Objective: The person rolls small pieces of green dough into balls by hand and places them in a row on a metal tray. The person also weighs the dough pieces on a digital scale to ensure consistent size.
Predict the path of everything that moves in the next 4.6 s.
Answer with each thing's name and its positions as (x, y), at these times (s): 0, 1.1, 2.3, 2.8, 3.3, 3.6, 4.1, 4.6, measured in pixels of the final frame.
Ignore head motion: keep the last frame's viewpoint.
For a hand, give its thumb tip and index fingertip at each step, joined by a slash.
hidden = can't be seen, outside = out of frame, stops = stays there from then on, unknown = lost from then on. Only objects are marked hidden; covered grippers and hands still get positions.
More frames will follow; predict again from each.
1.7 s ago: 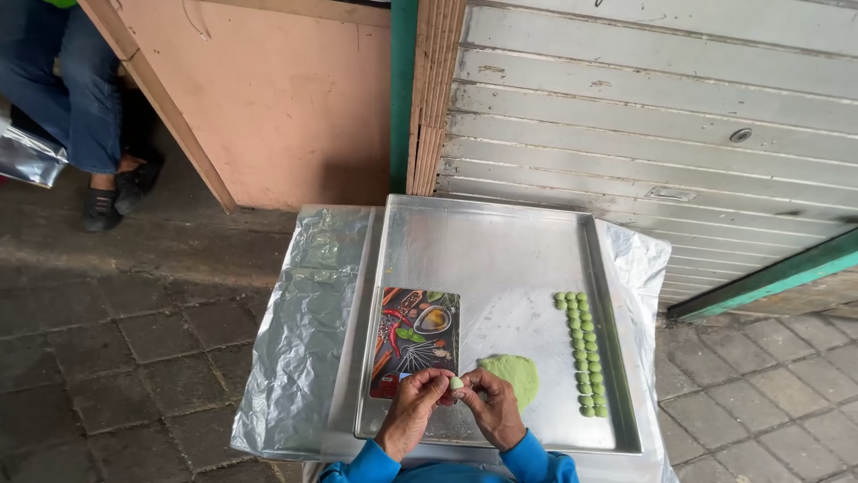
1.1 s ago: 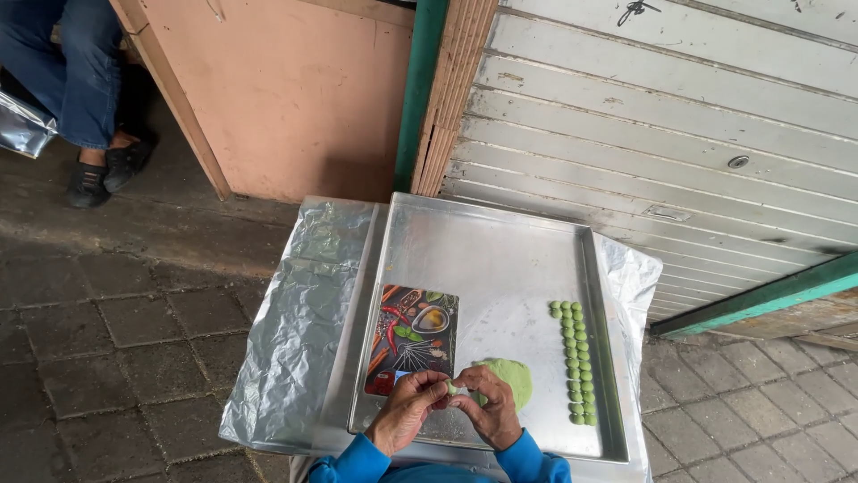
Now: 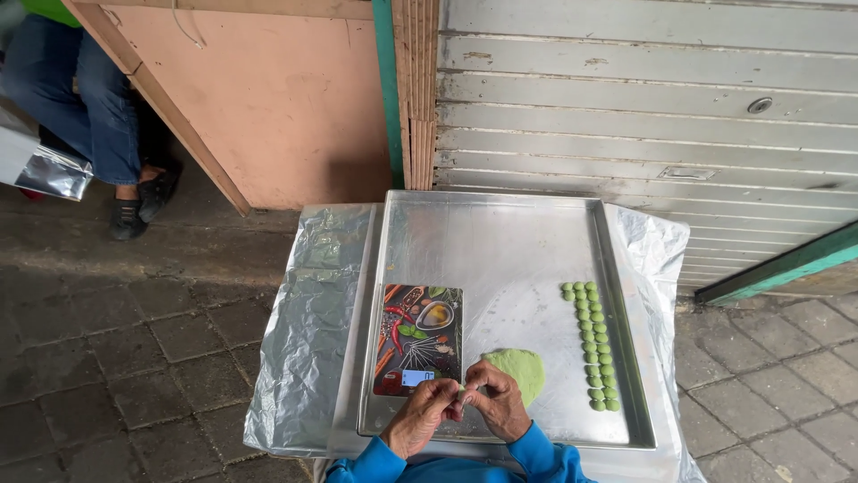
left hand: (456, 381)/(463, 406) (444, 381)/(454, 393) (449, 376)/(455, 395) (459, 387)/(460, 411) (451, 378)/(460, 389) (454, 386)/(458, 385) (451, 384)/(454, 378) (453, 376)/(467, 389)
right hand: (466, 394)/(469, 395) (456, 384)/(445, 379) (445, 394)/(446, 382) (457, 419)/(461, 399) (459, 397)/(456, 388) (468, 391)/(468, 386) (456, 395)/(456, 395) (457, 404)/(470, 390)

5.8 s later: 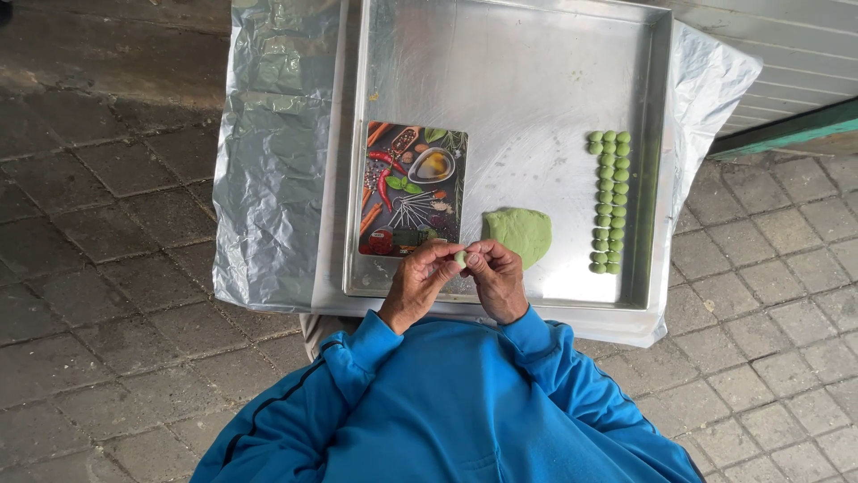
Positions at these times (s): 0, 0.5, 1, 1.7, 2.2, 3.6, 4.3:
left hand: (462, 262)/(465, 249) (456, 260)/(457, 252) (460, 263)/(459, 257) (464, 260)/(469, 260) (455, 255)/(457, 253) (451, 254)/(462, 270) (457, 244)/(469, 235)
right hand: (466, 253)/(465, 250) (464, 248)/(463, 244) (468, 251)/(466, 246) (462, 267)/(462, 256) (456, 263)/(457, 250) (447, 266)/(457, 256) (472, 254)/(459, 245)

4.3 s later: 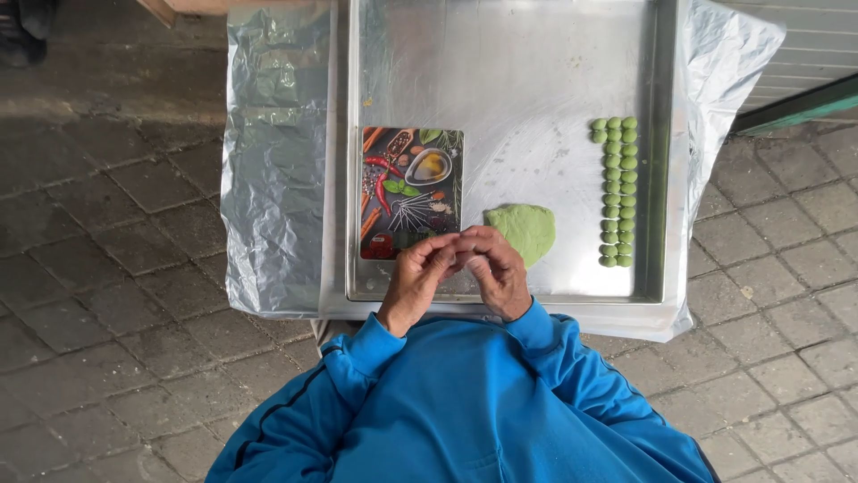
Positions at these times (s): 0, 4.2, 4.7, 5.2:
left hand: (451, 245)/(465, 234) (370, 230)/(391, 187) (453, 198)/(449, 217) (425, 219)/(443, 212)
right hand: (468, 254)/(456, 245) (410, 305)/(413, 233) (423, 285)/(433, 211) (445, 300)/(457, 228)

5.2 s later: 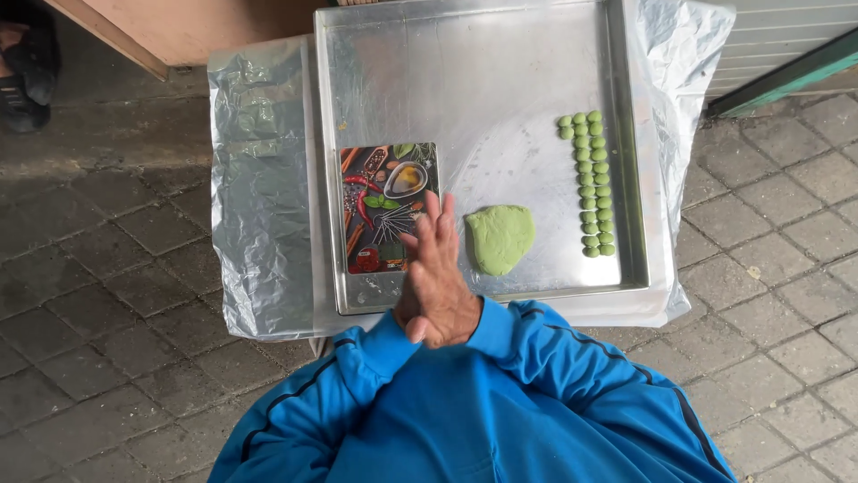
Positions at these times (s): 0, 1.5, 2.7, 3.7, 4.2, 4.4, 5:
small green dough ball: hidden (411, 272) (569, 151) stops
left hand: (399, 232)/(409, 221) (353, 229)/(416, 195) (354, 247)/(403, 220) (357, 243)/(406, 219) (362, 240)/(411, 218) (367, 240)/(412, 217) (505, 298)/(511, 266)
right hand: (422, 306)/(424, 235) (426, 281)/(429, 257) (566, 150)/(577, 145) (585, 162)/(570, 149) (584, 162)/(569, 148) (583, 180)/(570, 148) (524, 236)/(526, 220)

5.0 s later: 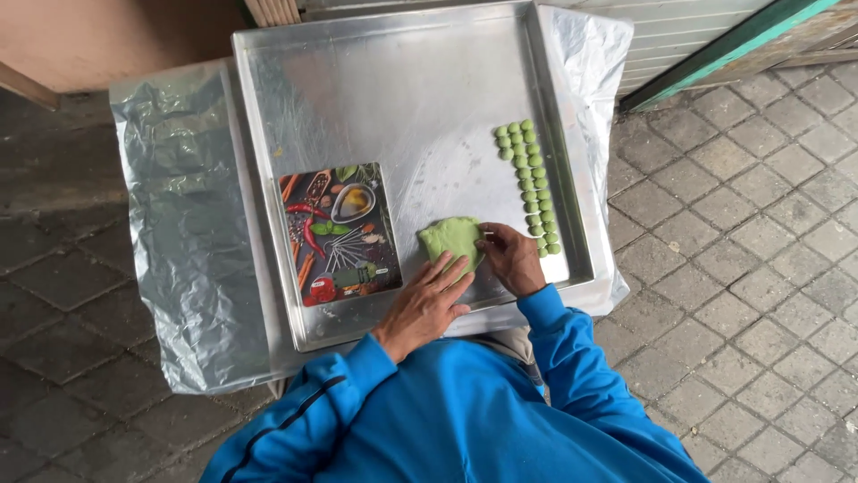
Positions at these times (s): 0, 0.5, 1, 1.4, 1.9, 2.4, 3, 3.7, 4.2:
small green dough piece: hidden hidden (505, 281) (466, 265) (420, 270) (411, 283) (346, 228) stops
left hand: (471, 308)/(473, 275) (462, 295)/(481, 269) (462, 294)/(475, 269) (449, 276)/(453, 250) (419, 278)/(411, 249) (413, 288)/(417, 278) (341, 223)/(342, 214) (264, 236)/(273, 202) (264, 236)/(280, 206)
right hand: (480, 244)/(481, 228) (480, 254)/(481, 242) (499, 276)/(501, 266) (471, 259)/(474, 245) (420, 276)/(426, 260) (424, 281)/(423, 277) (462, 255)/(452, 251) (477, 237)/(470, 232) (475, 232)/(469, 228)

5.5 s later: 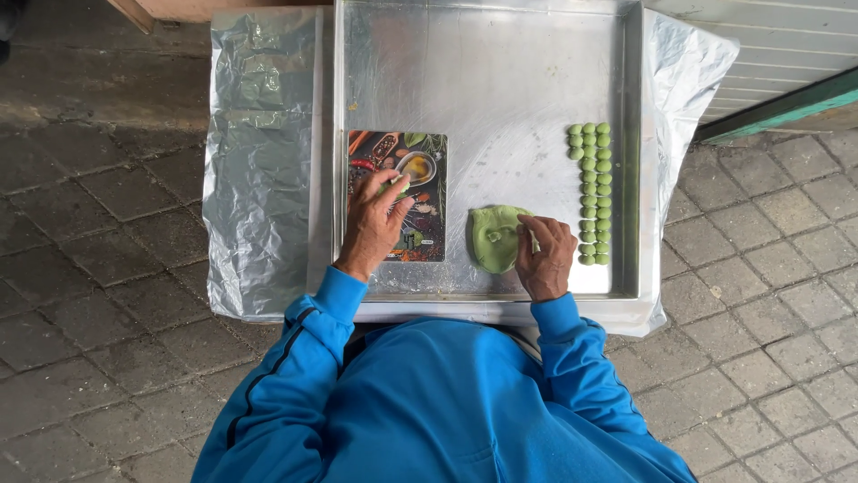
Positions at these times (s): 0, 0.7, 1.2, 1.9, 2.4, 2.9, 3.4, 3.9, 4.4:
left hand: (411, 197)/(411, 177) (482, 263)/(485, 255) (468, 262)/(469, 264) (403, 185)/(404, 165) (392, 184)/(405, 172) (343, 171)/(345, 142) (341, 172)/(347, 146) (343, 170)/(351, 148) (397, 191)/(383, 171)
right hand: (522, 228)/(519, 217) (485, 257)/(483, 262) (477, 264)/(478, 271) (514, 231)/(520, 238) (514, 233)/(515, 236) (524, 226)/(524, 226) (532, 218)/(532, 219) stops

